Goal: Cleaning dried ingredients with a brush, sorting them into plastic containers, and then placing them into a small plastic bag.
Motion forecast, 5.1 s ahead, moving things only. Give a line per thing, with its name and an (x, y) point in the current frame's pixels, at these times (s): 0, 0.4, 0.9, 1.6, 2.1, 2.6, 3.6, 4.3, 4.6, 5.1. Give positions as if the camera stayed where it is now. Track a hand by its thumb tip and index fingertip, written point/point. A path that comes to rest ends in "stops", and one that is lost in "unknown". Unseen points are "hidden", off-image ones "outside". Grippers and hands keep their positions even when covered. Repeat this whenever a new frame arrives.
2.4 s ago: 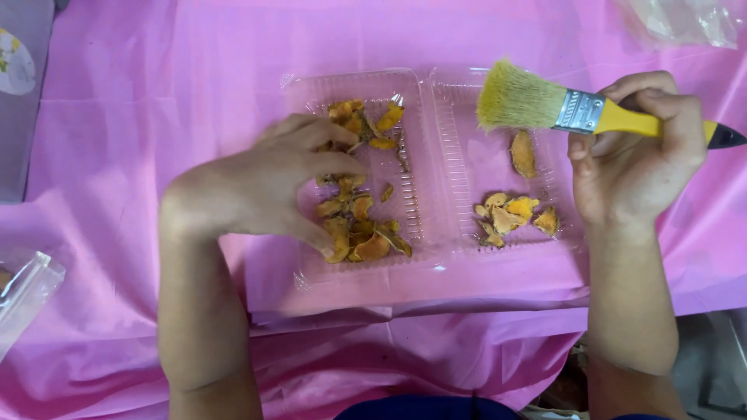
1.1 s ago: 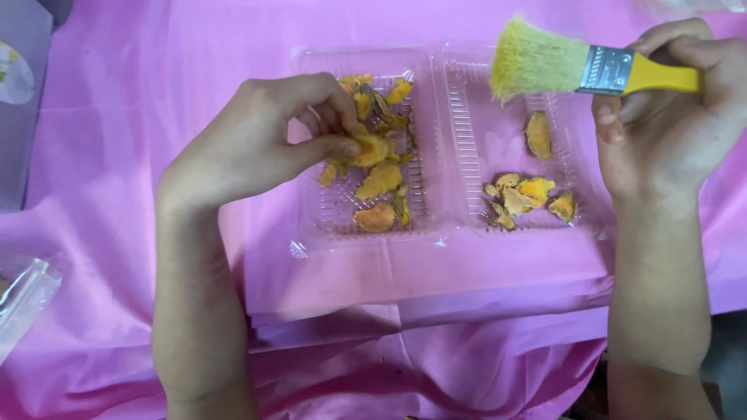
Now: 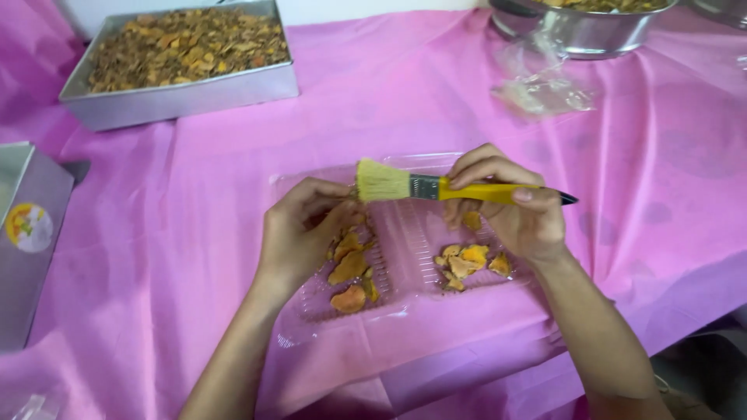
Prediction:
yellow-handled paintbrush: (446, 188) (435, 193) (449, 180) (462, 197) (442, 171) (436, 202) (499, 145) (455, 182) (440, 207) (440, 225)
pale oval dried slice: (355, 195) (341, 175) (348, 190) (355, 193) (347, 192) (350, 197) (446, 278) stops
large rough-edged dried slice: (348, 267) (348, 267) (348, 267) (348, 267) (348, 267) (348, 267) (348, 267) (353, 192) (354, 191) (355, 200)
left hand: (352, 206)/(350, 189) (346, 199)/(343, 198) (356, 214)/(350, 163) (360, 218)/(355, 162) (347, 210)/(355, 166) (356, 217)/(359, 172) (326, 234)/(343, 207) (350, 202)/(349, 195) (350, 200)/(343, 209) (355, 215)/(352, 197)
right hand: (509, 189)/(455, 186) (508, 191)/(467, 181) (515, 171)/(480, 182) (521, 156)/(489, 171) (511, 150)/(469, 168) (509, 155)/(471, 184) (568, 131)/(527, 137) (524, 148)/(479, 174) (510, 152)/(470, 188) (508, 153)/(472, 196)

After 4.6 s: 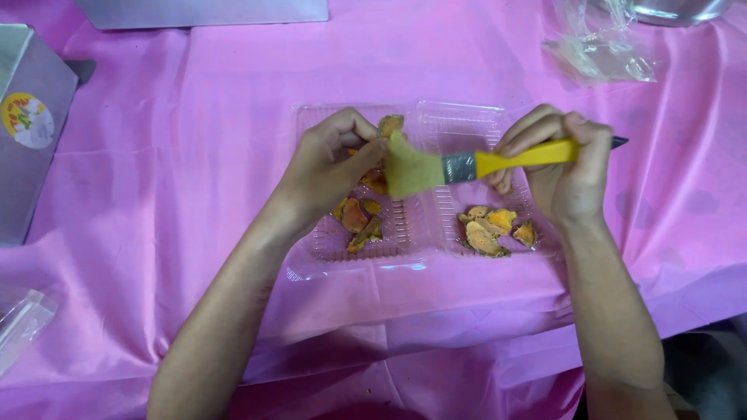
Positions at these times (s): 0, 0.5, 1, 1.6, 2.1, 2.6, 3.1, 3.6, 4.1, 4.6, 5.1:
yellow-handled paintbrush: (481, 165) (477, 184) (489, 167) (495, 163) (507, 133) (497, 157) (481, 167) (512, 144) (551, 102) (535, 123) (547, 114)
large rough-edged dried slice: (390, 134) (390, 144) (397, 148) (391, 136) (390, 133) (388, 135) (395, 152) (397, 148) (473, 212) stops
left hand: (383, 143)/(375, 152) (388, 160)/(388, 139) (391, 170)/(393, 148) (388, 154)/(392, 136) (388, 150)/(389, 129) (377, 140)/(386, 130) (388, 158)/(396, 126) (388, 153)/(397, 140) (382, 148)/(393, 121) (361, 132)/(376, 143) (340, 103)/(399, 139)
right hand: (576, 111)/(520, 146) (572, 112)/(520, 156) (600, 110)/(535, 146) (593, 113)/(528, 153) (604, 99)/(531, 137) (588, 109)/(524, 145) (578, 106)/(520, 149) (613, 101)/(546, 130) (639, 96)/(581, 102) (620, 99)/(563, 112) (632, 97)/(576, 110)

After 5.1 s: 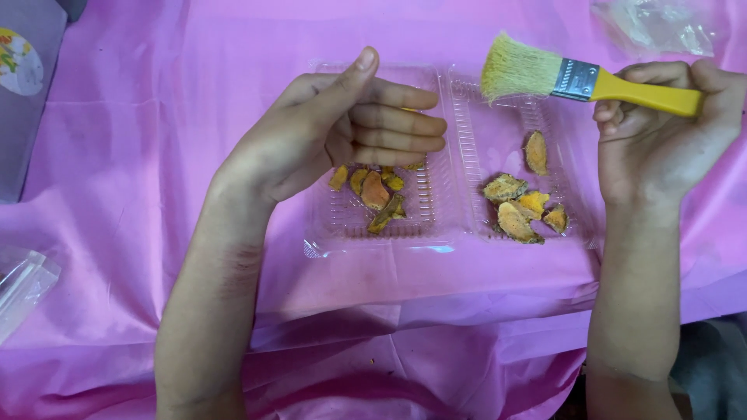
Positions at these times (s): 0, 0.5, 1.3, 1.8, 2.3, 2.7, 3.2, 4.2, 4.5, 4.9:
yellow-handled paintbrush: (598, 83) (587, 86) (540, 122) (490, 133) (504, 140) (539, 89) (574, 70) (565, 119) (531, 139) (517, 130)
small yellow-orange dried slice: hidden (368, 97) (386, 90) (387, 93) (396, 101) (400, 101) (410, 100) (520, 196) stops
curved orange dried slice: (373, 190) (373, 190) (373, 190) (373, 190) (373, 190) (373, 190) (373, 190) (369, 182) (385, 136) (410, 127)
left hand: (373, 55)/(433, 103) (366, 106)/(362, 97) (384, 102)/(384, 97) (388, 98)/(391, 99) (396, 106)/(400, 107) (405, 101)/(404, 99) (414, 118)/(399, 120) (366, 197)/(387, 182) (378, 138)/(386, 148) (398, 129)/(393, 152)
right hand: (703, 67)/(634, 80) (688, 66)/(622, 73) (630, 67)/(570, 98) (569, 108)/(531, 122) (592, 117)/(546, 136) (616, 105)/(569, 117) (663, 90)/(618, 101) (671, 97)/(613, 118) (629, 106)/(574, 126) (608, 103)/(562, 120)

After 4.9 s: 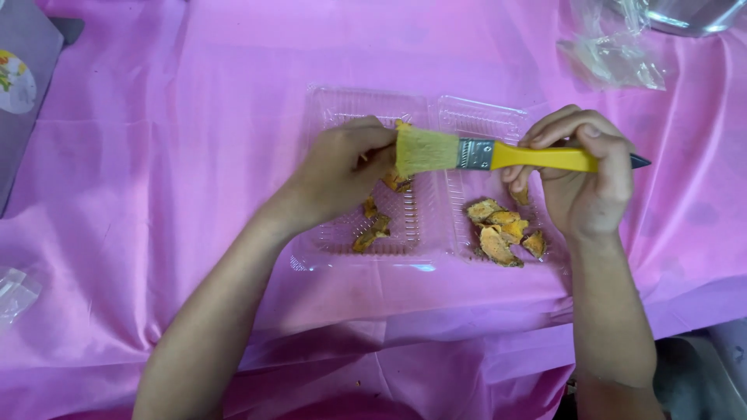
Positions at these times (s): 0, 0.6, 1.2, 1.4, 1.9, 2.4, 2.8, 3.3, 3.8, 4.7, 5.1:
yellow-handled paintbrush: (497, 154) (518, 152) (517, 167) (506, 179) (516, 179) (528, 153) (530, 157) (510, 168) (513, 147) (519, 169) (624, 88)
curved orange dried slice: (398, 149) (411, 140) (414, 153) (407, 145) (409, 156) (412, 161) (393, 158) (393, 152) (403, 121) (412, 129) (443, 138)
left hand: (387, 151)/(382, 172) (410, 178)/(421, 120) (410, 185)/(425, 149) (406, 178)/(417, 127) (409, 190)/(426, 155) (410, 192)/(427, 141) (386, 154)/(413, 152) (395, 163)/(394, 150) (397, 141)/(408, 106) (403, 140)/(417, 142) (432, 160)/(444, 138)
right hand: (577, 132)/(537, 146) (600, 134)/(568, 144) (614, 144)/(580, 163) (606, 143)/(573, 159) (608, 150)/(571, 164) (612, 155)/(576, 169) (628, 144)/(587, 154) (603, 148)/(561, 155) (599, 140)/(565, 147) (606, 150)/(569, 163) (696, 115)/(659, 105)

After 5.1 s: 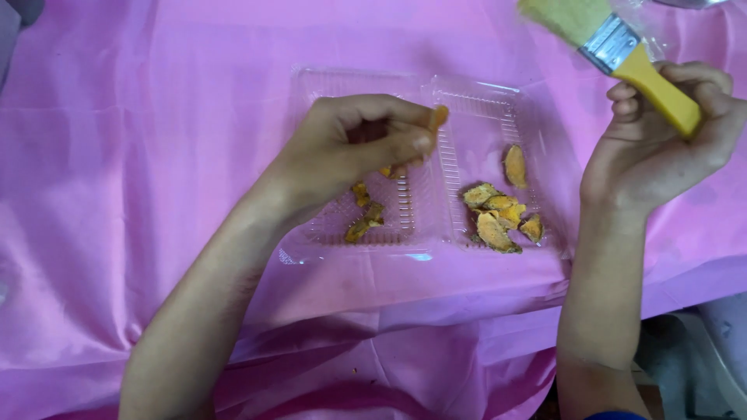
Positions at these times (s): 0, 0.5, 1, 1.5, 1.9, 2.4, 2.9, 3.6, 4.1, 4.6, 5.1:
yellow-handled paintbrush: (630, 63) (600, 71) (488, 135) (505, 121) (497, 129) (496, 124) (493, 123) (508, 127) (474, 162) (554, 80) (547, 81)
curved orange dried slice: (438, 120) (491, 161) stops
small brownish dried slice: hidden hidden hidden hidden (387, 128) (380, 110) (384, 110) (385, 97) (376, 96) (431, 126) (462, 179)
left hand: (426, 145)/(438, 121) (387, 125)/(386, 94) (360, 124)/(373, 118) (379, 147)/(384, 117) (375, 143)/(386, 126) (387, 124)/(392, 109) (381, 106)/(389, 104) (368, 95)/(392, 87) (360, 95)/(380, 97) (425, 123)/(435, 127) (380, 155)/(397, 105)
right hand: (707, 91)/(667, 81) (683, 87)/(641, 81) (566, 108)/(532, 120) (591, 100)/(553, 107) (580, 105)/(542, 115) (576, 107)/(542, 114) (573, 103)/(543, 112) (589, 103)/(559, 113) (554, 123)/(524, 144) (645, 85)/(610, 88) (636, 84)/(605, 87)

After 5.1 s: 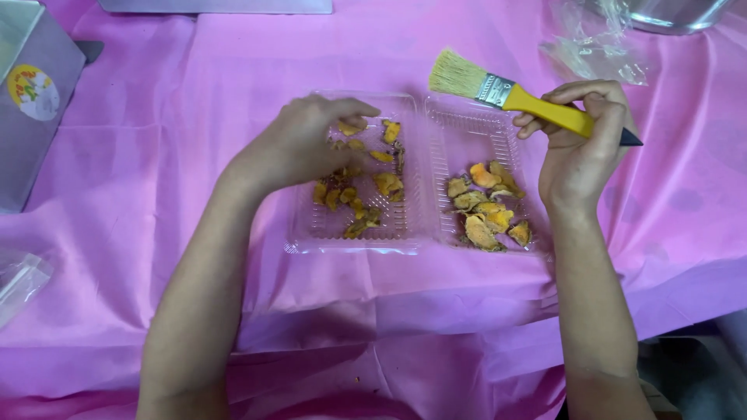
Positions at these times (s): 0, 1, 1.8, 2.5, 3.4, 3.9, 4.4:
yellow-handled paintbrush: (514, 97) (494, 112) (461, 144) (473, 108) (507, 98) (494, 104) (490, 111)
jagged yellow dried slice: (388, 183) (341, 172) (370, 133) (371, 118) (447, 187) stops
left hand: (367, 164)/(383, 121) (333, 184)/(356, 167) (368, 131)/(368, 114) (362, 123)/(367, 109) (319, 191)/(325, 126) (308, 205)/(343, 174) (316, 147)/(337, 141)
right hand: (591, 97)/(564, 101) (569, 101)/(545, 109) (535, 132)/(509, 142) (543, 119)/(513, 125) (579, 99)/(552, 102) (567, 100)/(540, 104) (565, 103)/(534, 111)

